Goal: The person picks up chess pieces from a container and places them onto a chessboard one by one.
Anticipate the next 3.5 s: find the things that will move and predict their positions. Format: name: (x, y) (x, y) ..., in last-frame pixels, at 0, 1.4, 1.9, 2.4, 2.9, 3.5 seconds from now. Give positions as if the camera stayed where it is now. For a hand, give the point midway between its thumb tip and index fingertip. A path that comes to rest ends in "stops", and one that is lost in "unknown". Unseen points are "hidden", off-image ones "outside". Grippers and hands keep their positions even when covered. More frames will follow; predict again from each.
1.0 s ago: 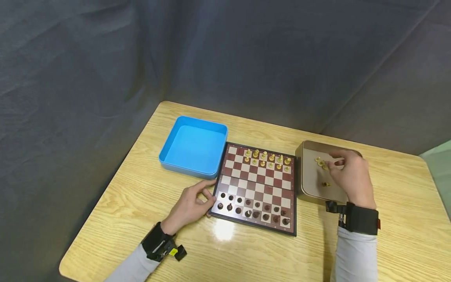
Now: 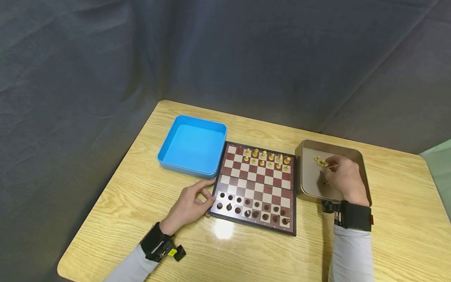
gold chess knight: (324, 164) (324, 167) (328, 164) (329, 160) (320, 155) (290, 145)
right hand: (329, 166) (332, 167) (334, 166) (335, 161) (324, 155) (297, 144)

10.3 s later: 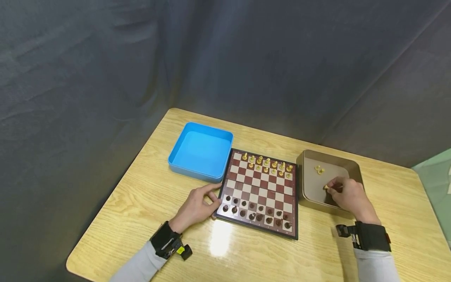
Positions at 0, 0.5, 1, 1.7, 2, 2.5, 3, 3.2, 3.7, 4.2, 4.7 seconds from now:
gold chess pawn: (326, 188) (325, 183) (326, 179) (304, 167) (293, 164) (274, 159) (259, 158) (256, 159) (247, 161) (244, 163) (243, 163)
right hand: (334, 191) (335, 185) (334, 179) (312, 165) (302, 162) (280, 158) (266, 158) (261, 159) (253, 160) (249, 163) (249, 164)

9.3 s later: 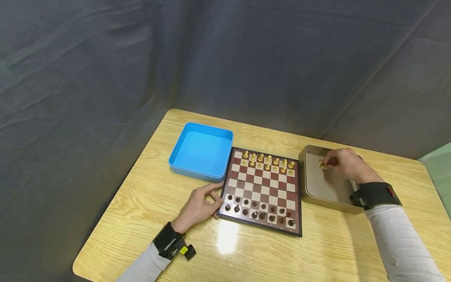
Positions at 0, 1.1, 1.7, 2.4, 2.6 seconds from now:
gold chess rook: (323, 166) (319, 152) (290, 145) (259, 144) (252, 145)
right hand: (330, 167) (326, 151) (297, 144) (266, 144) (259, 145)

